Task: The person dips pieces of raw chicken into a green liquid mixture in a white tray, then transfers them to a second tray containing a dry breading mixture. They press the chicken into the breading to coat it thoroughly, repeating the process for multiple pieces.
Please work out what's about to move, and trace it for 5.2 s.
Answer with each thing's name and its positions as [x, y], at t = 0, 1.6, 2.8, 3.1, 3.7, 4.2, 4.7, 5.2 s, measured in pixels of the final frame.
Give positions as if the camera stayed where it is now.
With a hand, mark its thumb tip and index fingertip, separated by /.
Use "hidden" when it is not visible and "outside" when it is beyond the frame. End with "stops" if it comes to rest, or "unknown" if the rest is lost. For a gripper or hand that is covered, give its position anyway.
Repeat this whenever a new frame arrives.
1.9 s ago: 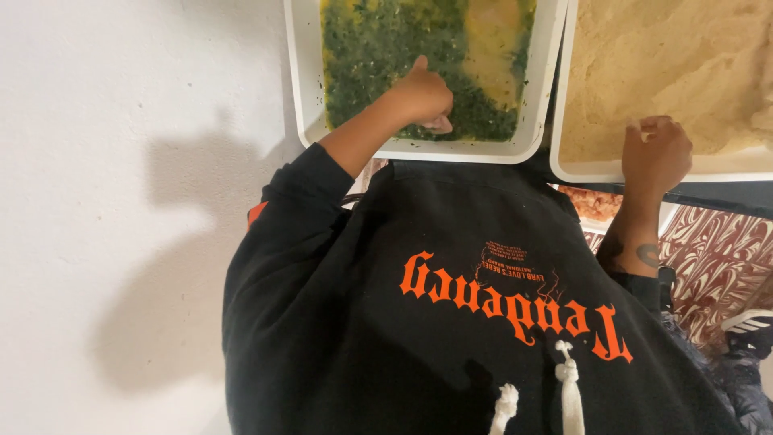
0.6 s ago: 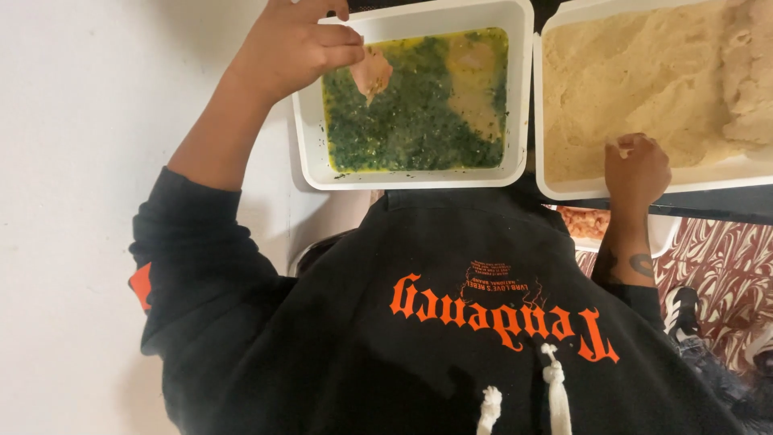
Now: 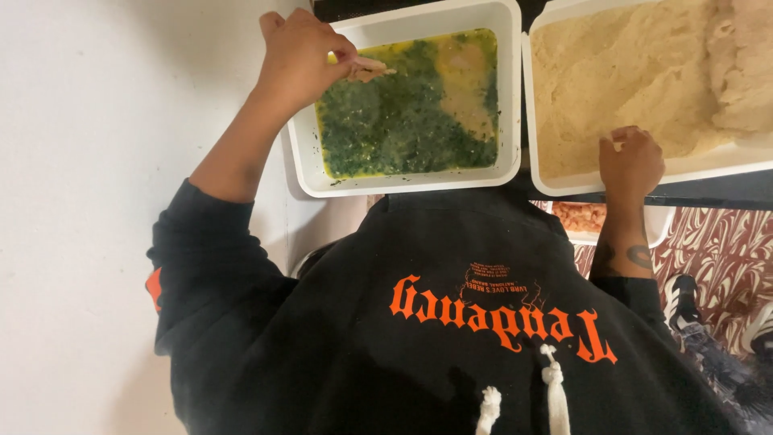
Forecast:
thin raw chicken cutlet: [366, 69] hidden [559, 69] [559, 69] [559, 69] [559, 69] hidden hidden
right hand: [609, 135]/[610, 137] [729, 208]/[724, 209] [642, 68]/[665, 62] [618, 65]/[658, 42] [613, 68]/[648, 34] [638, 39]/[627, 16] [631, 22]/outside [586, 52]/[566, 20]

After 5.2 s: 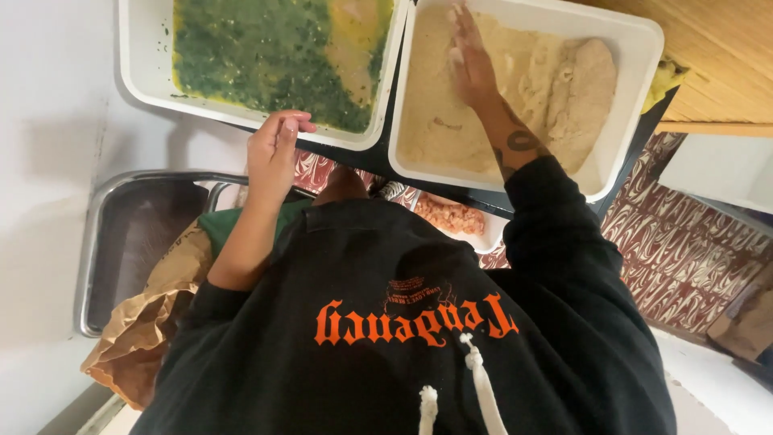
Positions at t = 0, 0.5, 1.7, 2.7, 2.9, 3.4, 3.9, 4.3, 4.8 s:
left hand: [289, 119]/[309, 119] [264, 130]/[285, 131] [120, 12]/[156, 10] [95, 3]/[135, 3] outside [105, 3]/[143, 7] [118, 5]/[155, 12] [152, 4]/[190, 13] [142, 13]/[181, 25]
right hand: [453, 54]/[447, 16] [434, 79]/[450, 37] [419, 64]/[439, 19] [413, 97]/[416, 111] [420, 72]/[417, 63] [416, 62]/[429, 25] [483, 65]/[496, 38] [487, 42]/[481, 32] [445, 36]/[453, 18]

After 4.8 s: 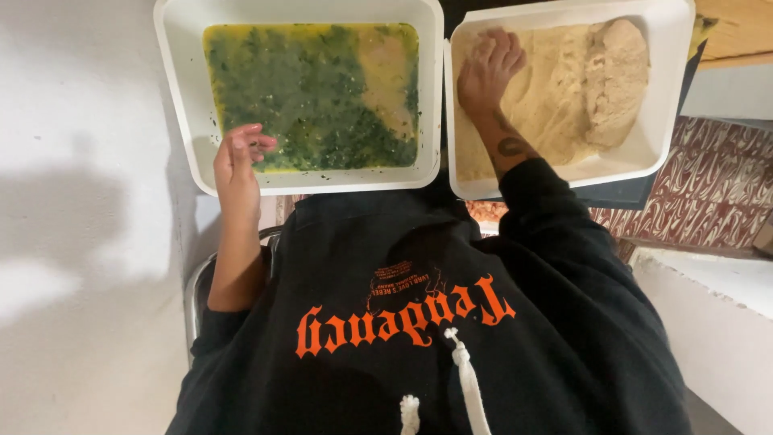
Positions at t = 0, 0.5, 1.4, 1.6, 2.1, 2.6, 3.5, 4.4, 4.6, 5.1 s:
thin raw chicken cutlet: hidden hidden hidden hidden hidden [484, 76] [480, 90] [597, 61] [571, 61] [495, 111]
left hand: [238, 140]/[261, 133] [226, 145]/[249, 138] [209, 153]/[232, 142] [212, 153]/[236, 142] [232, 144]/[254, 134] [230, 141]/[255, 130] [241, 127]/[265, 119] [272, 116]/[294, 111] [273, 115]/[294, 110] [276, 105]/[298, 101]
right hand: [476, 60]/[481, 42] [481, 57]/[485, 49] [522, 65]/[539, 51] [506, 77]/[520, 65] [477, 78]/[515, 53] [479, 97]/[482, 66] [476, 98]/[471, 79] [609, 68]/[611, 43] [582, 73]/[580, 55] [488, 182]/[484, 178]

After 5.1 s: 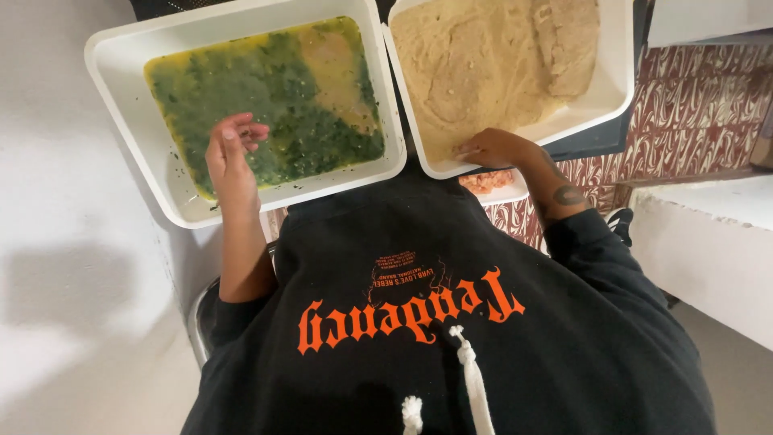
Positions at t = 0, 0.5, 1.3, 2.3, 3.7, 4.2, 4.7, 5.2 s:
left hand: [223, 128]/[247, 119] [227, 129]/[248, 119] [217, 134]/[240, 122] [215, 141]/[237, 128] [301, 169]/[315, 160] [312, 207]/[322, 196] [312, 214]/[322, 201] [317, 210]/[327, 197]
right hand: [461, 157]/[457, 154] [435, 159]/[423, 150] [403, 73]/[411, 69] [428, 62]/[422, 45] [434, 133]/[419, 85] [416, 81]/[411, 39] [424, 34]/[408, 13] [433, 46]/[436, 47]

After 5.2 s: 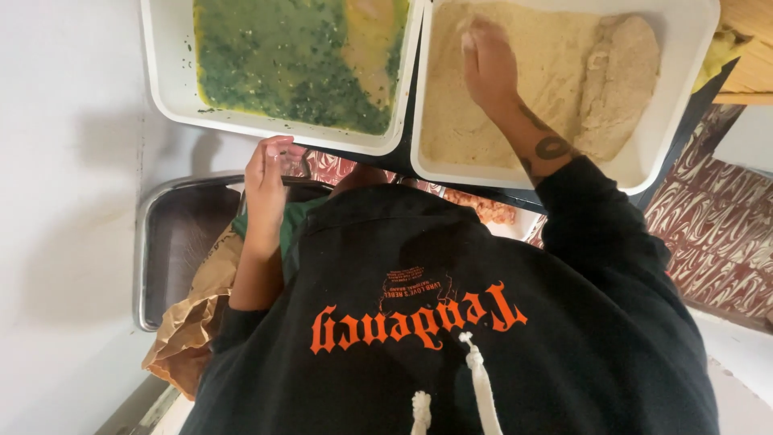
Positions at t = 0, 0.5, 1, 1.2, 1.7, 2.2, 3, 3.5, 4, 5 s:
thin raw chicken cutlet: hidden hidden hidden hidden hidden hidden hidden [446, 100] [436, 93] [474, 62]
left hand: [271, 146]/[292, 141] [265, 152]/[287, 146] [263, 154]/[283, 149] [255, 145]/[278, 142] [261, 136]/[282, 134] [272, 94]/[298, 91] [244, 24]/[286, 32] [229, 16]/[273, 25] [224, 8]/[267, 19] [210, 1]/[254, 13]
right hand: [465, 41]/[469, 44] [432, 62]/[450, 19] [437, 56]/[456, 12] [441, 78]/[451, 28] [479, 70]/[513, 13] [504, 68]/[543, 22] [471, 110]/[489, 118] [466, 122]/[478, 100] [483, 99]/[472, 113] [524, 78]/[527, 68]

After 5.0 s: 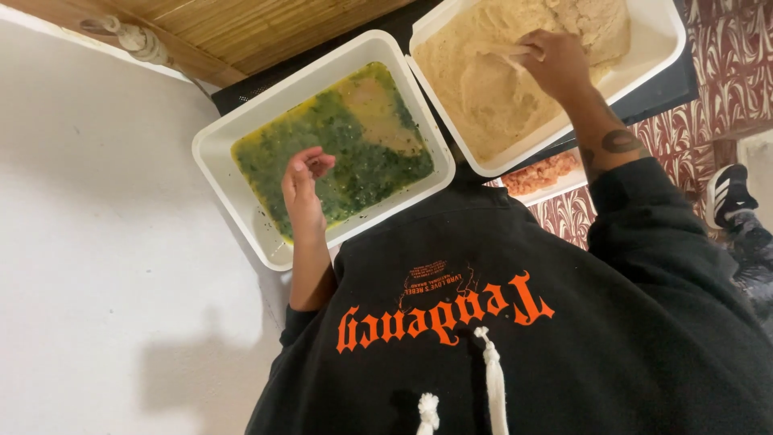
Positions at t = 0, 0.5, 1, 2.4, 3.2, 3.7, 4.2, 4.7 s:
thin raw chicken cutlet: [499, 63] [500, 79] [488, 39] stops
left hand: [298, 163]/[320, 151] [293, 166]/[316, 152] [309, 157]/[329, 146] [315, 160]/[335, 152] [322, 164]/[343, 156] [324, 169]/[344, 160] [322, 165]/[343, 156] [312, 167]/[334, 157]
right hand: [521, 50]/[517, 42] [537, 45]/[534, 34] [544, 65]/[568, 49] [546, 38]/[552, 33] [491, 45]/[508, 0] [473, 47]/[496, 6] [453, 50]/[447, 40] [487, 151]/[492, 150]

